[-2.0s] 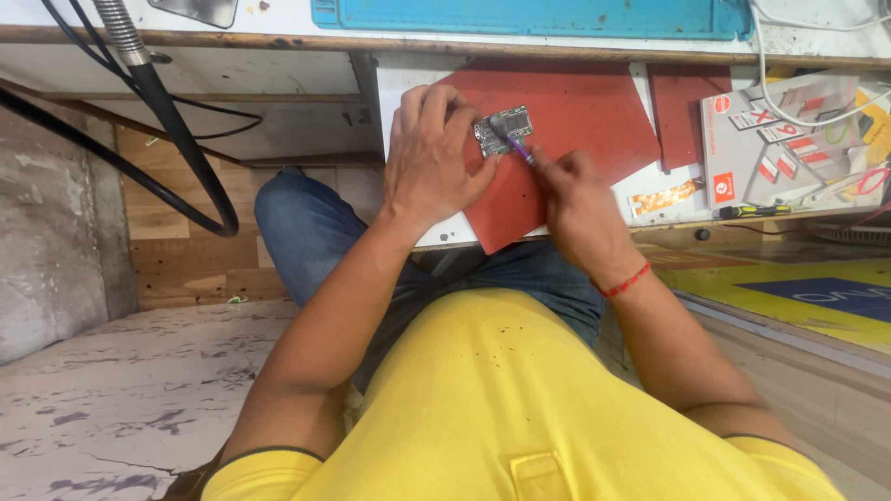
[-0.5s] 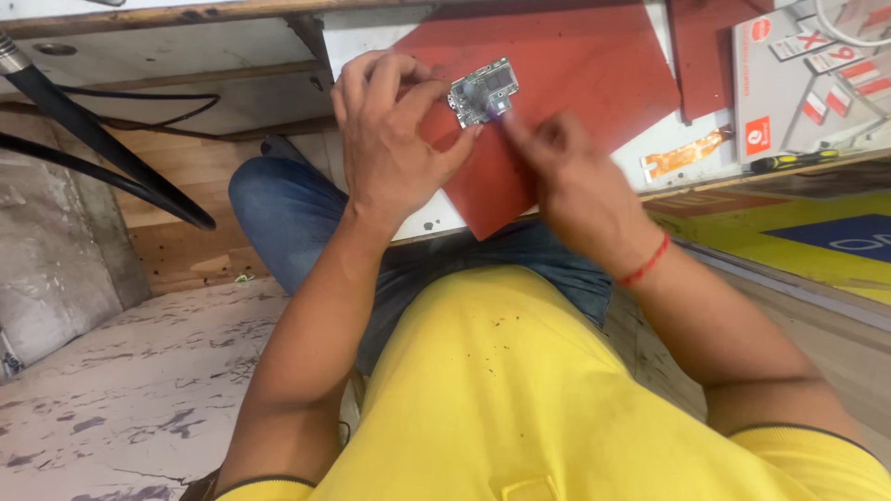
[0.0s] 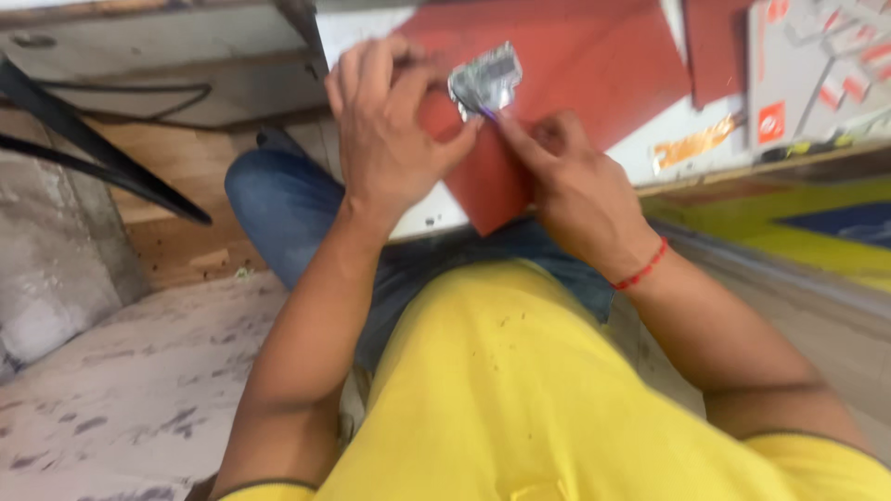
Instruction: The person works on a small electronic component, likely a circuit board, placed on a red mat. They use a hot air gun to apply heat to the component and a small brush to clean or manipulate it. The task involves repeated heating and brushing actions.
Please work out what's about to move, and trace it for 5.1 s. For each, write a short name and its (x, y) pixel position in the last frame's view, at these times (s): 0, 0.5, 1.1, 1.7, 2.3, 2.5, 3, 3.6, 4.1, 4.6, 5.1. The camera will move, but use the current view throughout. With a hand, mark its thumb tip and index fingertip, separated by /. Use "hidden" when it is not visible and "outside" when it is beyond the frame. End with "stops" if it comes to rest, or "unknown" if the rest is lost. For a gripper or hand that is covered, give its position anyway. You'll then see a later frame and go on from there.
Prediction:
small purple brush: (489, 114) (525, 77) (516, 119) (497, 131) (505, 101) (523, 87) (488, 121) (494, 97) (483, 142) (494, 157) (516, 115)
small circuit board: (484, 81) (488, 94) (492, 95) (494, 89) (489, 70) (484, 80) (489, 85) (473, 66) (476, 112) (484, 125) (482, 121)
left hand: (474, 121)/(450, 79) (478, 129)/(444, 85) (477, 130)/(446, 90) (478, 127)/(449, 90) (478, 130)/(446, 90) (476, 130)/(446, 91) (477, 132)/(448, 75) (460, 125)/(438, 68) (465, 153)/(431, 107) (470, 161)/(440, 116) (472, 161)/(440, 118)
right hand: (548, 176)/(507, 113) (564, 142)/(531, 89) (561, 166)/(517, 113) (558, 178)/(513, 118) (557, 168)/(520, 119) (567, 158)/(528, 96) (551, 166)/(504, 112) (540, 163)/(504, 105) (550, 187)/(512, 129) (541, 188)/(500, 127) (541, 190)/(512, 129)

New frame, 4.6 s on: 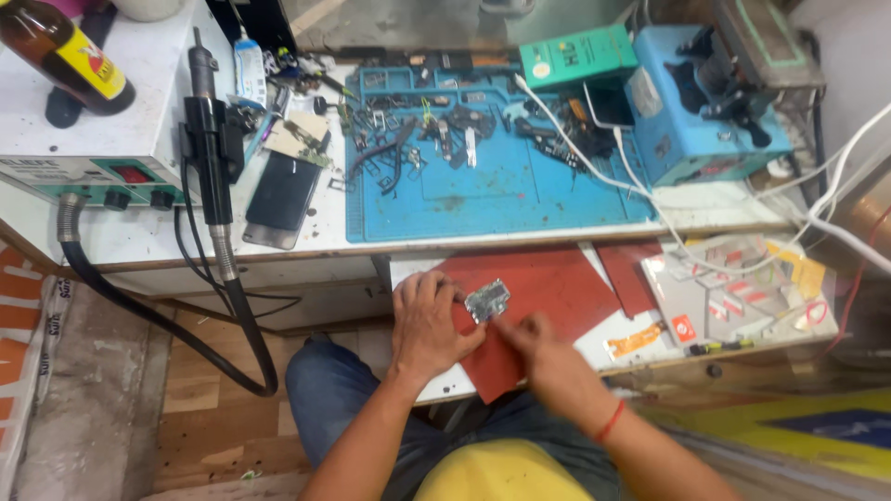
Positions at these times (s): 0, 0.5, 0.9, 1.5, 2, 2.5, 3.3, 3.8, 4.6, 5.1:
small purple brush: (496, 321) (509, 294) (513, 290) (497, 297) (487, 305) (503, 298) (486, 271) (482, 289) (499, 271) (497, 296)
small circuit board: (487, 301) (487, 298) (487, 290) (482, 285) stops
left hand: (480, 324)/(459, 295) (481, 324)/(459, 297) (480, 317)/(460, 291) (476, 310)/(456, 285) stops
right hand: (531, 344)/(499, 302) (532, 345)/(507, 303) (531, 337)/(507, 295) (530, 330)/(506, 285) (529, 328)/(498, 296) (528, 323)/(500, 291) (522, 314)/(493, 282) (528, 314)/(495, 284) (527, 322)/(499, 287) (527, 326)/(504, 289)

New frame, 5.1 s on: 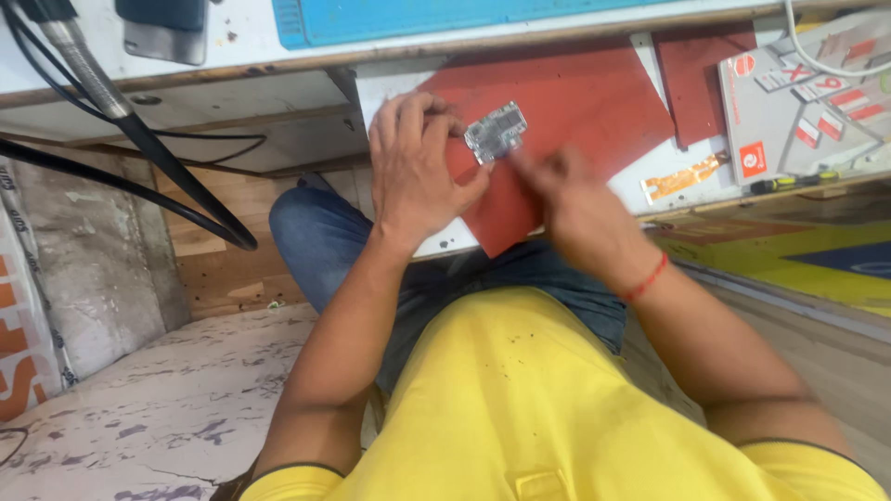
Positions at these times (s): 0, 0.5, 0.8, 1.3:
small purple brush: (514, 150) (499, 163) (509, 163) (527, 138)
right hand: (552, 191)/(523, 140) (555, 190)/(518, 144) (545, 203)/(507, 153) (552, 198)/(520, 148)

